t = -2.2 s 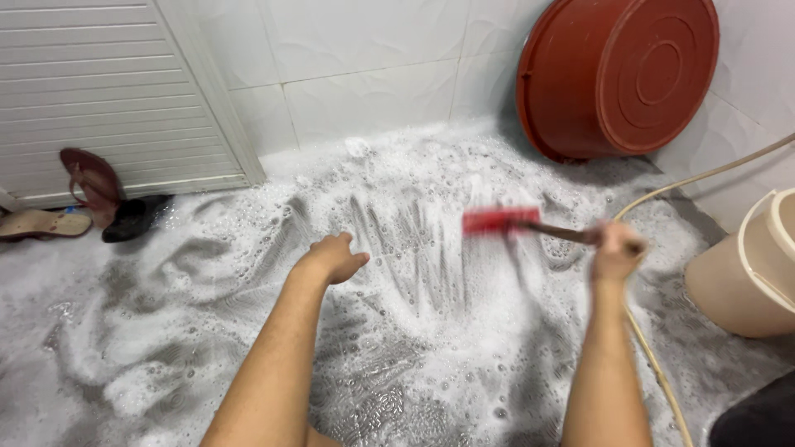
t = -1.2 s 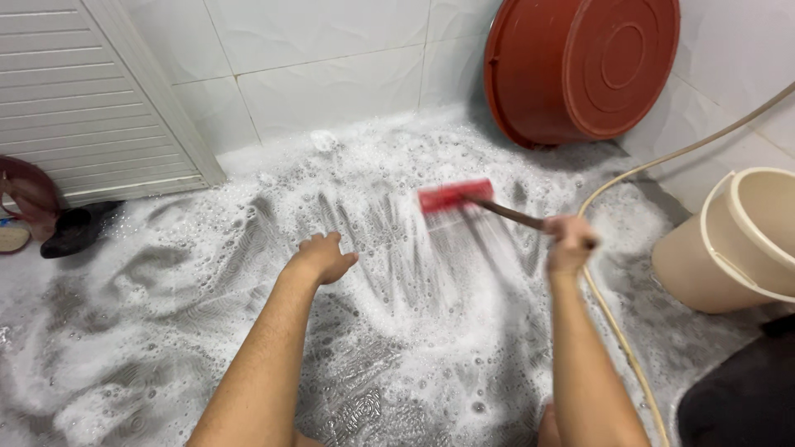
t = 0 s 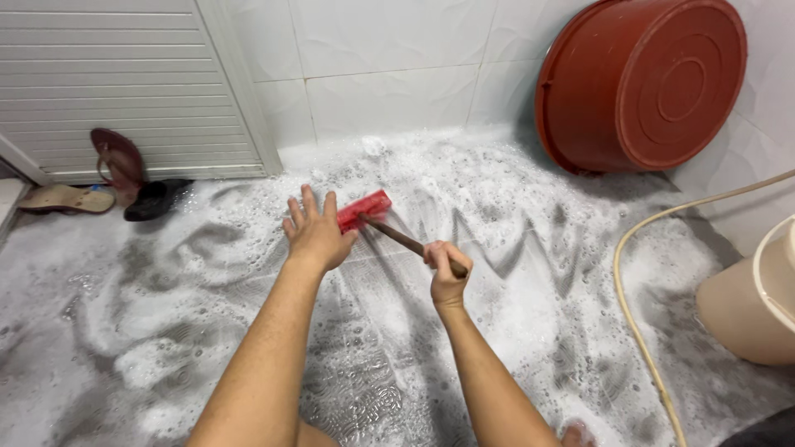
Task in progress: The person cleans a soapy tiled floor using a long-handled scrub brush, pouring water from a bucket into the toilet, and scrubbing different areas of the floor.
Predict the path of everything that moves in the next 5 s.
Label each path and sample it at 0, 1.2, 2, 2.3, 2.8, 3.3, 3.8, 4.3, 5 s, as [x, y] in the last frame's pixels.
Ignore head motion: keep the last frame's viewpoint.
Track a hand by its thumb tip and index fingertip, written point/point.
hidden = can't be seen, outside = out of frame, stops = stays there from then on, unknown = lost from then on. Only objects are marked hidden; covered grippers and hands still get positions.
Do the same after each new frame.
red scrub brush with wooden handle: [374, 221] [371, 213] [369, 211] [368, 211] [409, 237] [390, 235] [328, 179] [325, 180] [334, 226]
left hand: [354, 236]/[327, 192] [344, 238]/[317, 197] [343, 242]/[320, 201] [343, 242]/[319, 202] [348, 238]/[323, 198] [344, 238]/[319, 198] [221, 237]/[176, 206] [210, 249]/[166, 220] [243, 248]/[203, 216]
right hand: [441, 246]/[434, 263] [443, 221]/[440, 242] [429, 219]/[427, 238] [428, 220]/[425, 238] [463, 202]/[458, 224] [433, 159]/[434, 181] [392, 165]/[394, 184] [371, 165]/[371, 184] [370, 173]/[379, 199]

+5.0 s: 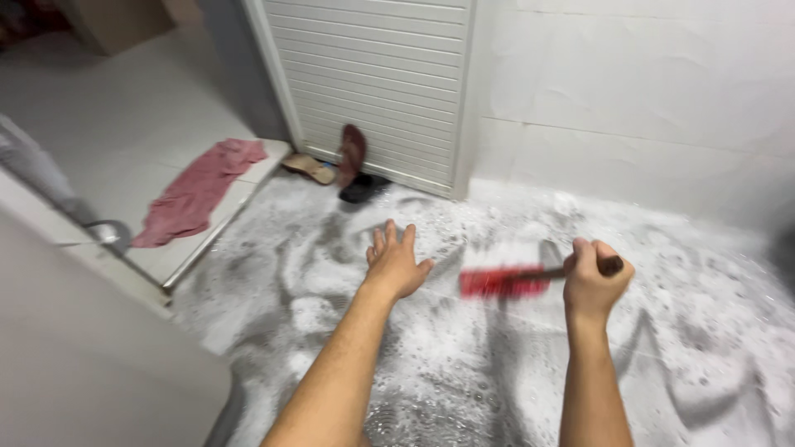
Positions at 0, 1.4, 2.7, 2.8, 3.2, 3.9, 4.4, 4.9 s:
red scrub brush with wooden handle: [519, 277] [450, 236] [654, 312] [683, 386] [734, 316] outside outside outside
left hand: [430, 262]/[410, 223] [453, 272]/[436, 233] [520, 303]/[507, 264] [523, 306]/[509, 267] [554, 324]/[543, 285] [574, 330]/[564, 291] [580, 333]/[570, 292] [571, 325]/[560, 285]
right hand: [580, 241]/[580, 271] [502, 254]/[493, 265] [790, 318]/[781, 332] outside outside outside outside outside

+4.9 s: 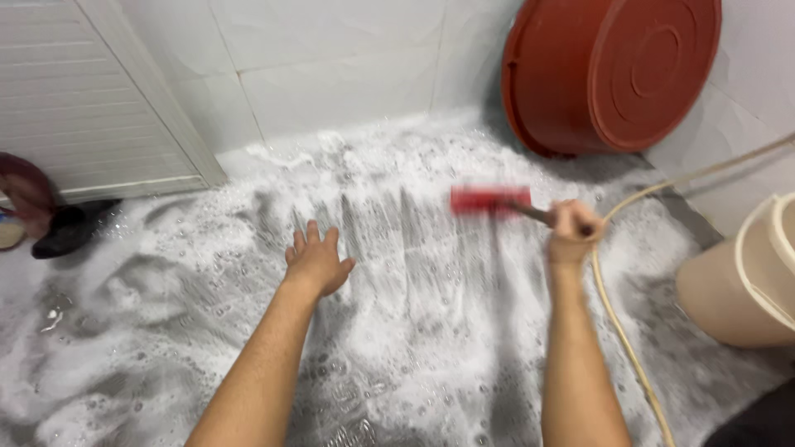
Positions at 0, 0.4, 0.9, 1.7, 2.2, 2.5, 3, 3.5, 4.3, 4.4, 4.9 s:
red scrub brush with wooden handle: [507, 204] [459, 218] [436, 230] [395, 194] [344, 170] [362, 242] [336, 220] [310, 191] [278, 291] [281, 277] [414, 228]
left hand: [351, 258]/[330, 225] [336, 264]/[315, 232] [311, 257]/[288, 223] [309, 255]/[284, 219] [316, 251]/[292, 216] [316, 254]/[291, 219] [313, 255]/[287, 219] [304, 258]/[280, 228] [278, 268]/[254, 240] [291, 269]/[269, 240] [433, 276]/[417, 233]
right hand: [571, 201]/[558, 214] [521, 159]/[527, 179] [523, 150]/[527, 171] [454, 179]/[453, 201] [430, 189]/[417, 204] [458, 183]/[452, 209] [404, 168]/[397, 192] [361, 174]/[355, 186] [343, 188]/[347, 219] [353, 187]/[356, 220] [482, 239]/[472, 242]

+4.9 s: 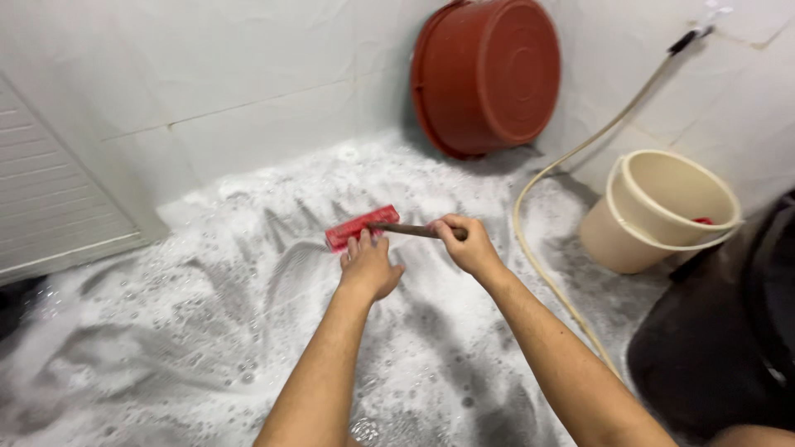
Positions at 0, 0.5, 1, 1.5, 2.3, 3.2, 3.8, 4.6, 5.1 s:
red scrub brush with wooden handle: [379, 227] [520, 206] [520, 201] [519, 199] [539, 256] [538, 257] [551, 251] [539, 237] [531, 227]
left hand: [402, 267]/[380, 234] [425, 270]/[410, 240] [452, 240]/[432, 213] [444, 262]/[425, 238] [435, 257]/[413, 240] [452, 238]/[429, 196] stops
right hand: [437, 223]/[429, 228] [566, 202]/[556, 202] [557, 211]/[555, 218] [573, 207]/[565, 215] [606, 188]/[596, 208] [588, 195]/[579, 217] [604, 197]/[596, 219] [586, 188]/[580, 210] [581, 192]/[575, 213]

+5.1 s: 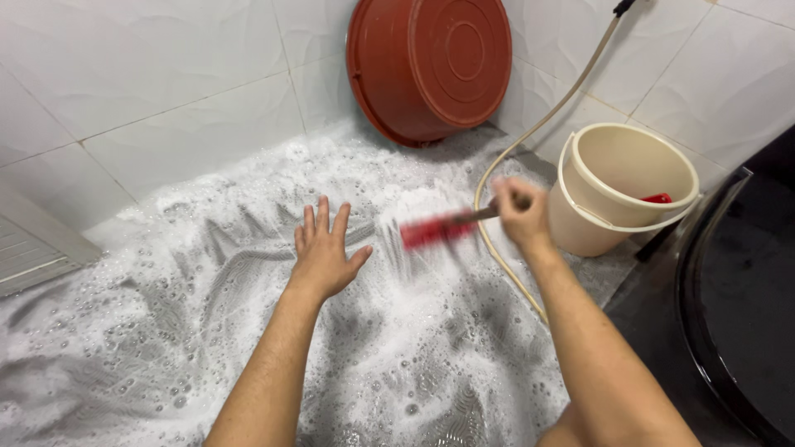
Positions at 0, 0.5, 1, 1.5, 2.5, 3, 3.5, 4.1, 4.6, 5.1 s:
red scrub brush with wooden handle: [451, 223] [585, 247] [563, 274] [521, 266] [517, 200] [509, 193] [495, 198] [500, 220] [488, 211] [459, 201]
beige water hose: [478, 190] [478, 190] [478, 190] [478, 190] [478, 190] [478, 190] [478, 190] [478, 190] [478, 190] [413, 185]
right hand: [497, 182]/[495, 205] [660, 172]/[656, 203] [629, 179]/[624, 199] [604, 169]/[598, 200] [578, 186]/[570, 194] [574, 187]/[563, 197] [562, 186]/[549, 195] [606, 174]/[593, 184] [591, 185]/[582, 196] [549, 197]/[537, 210]

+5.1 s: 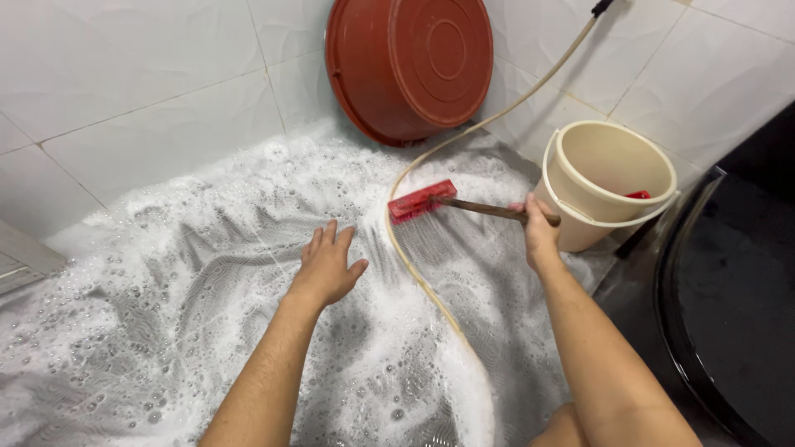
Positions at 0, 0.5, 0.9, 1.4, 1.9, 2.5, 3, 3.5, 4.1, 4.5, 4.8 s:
red scrub brush with wooden handle: [443, 201] [430, 199] [405, 224] [329, 201] [307, 247] [319, 256] [342, 227] [369, 215] [325, 169] [314, 146] [301, 221]
beige water hose: [394, 187] [382, 185] [377, 188] [360, 167] [338, 169] [338, 169] [338, 169] [338, 169] [338, 169] [274, 155] [319, 155]
left hand: [364, 262]/[348, 227] [348, 261]/[329, 226] [336, 263]/[316, 228] [295, 277]/[272, 246] [291, 283]/[269, 254] [279, 282]/[256, 259] [296, 279]/[277, 252] [301, 278]/[279, 249] [261, 297]/[235, 272] [221, 298]/[188, 275] [196, 293]/[160, 272]
right hand: [532, 195]/[521, 208] [514, 190]/[507, 199] [501, 177]/[495, 191] [383, 210]/[377, 214] [362, 166]/[356, 188] [374, 205]/[369, 224] [395, 242]/[391, 247] [424, 236]/[421, 244] [361, 218]/[364, 217] [322, 176]/[332, 168] [343, 169]/[334, 188]

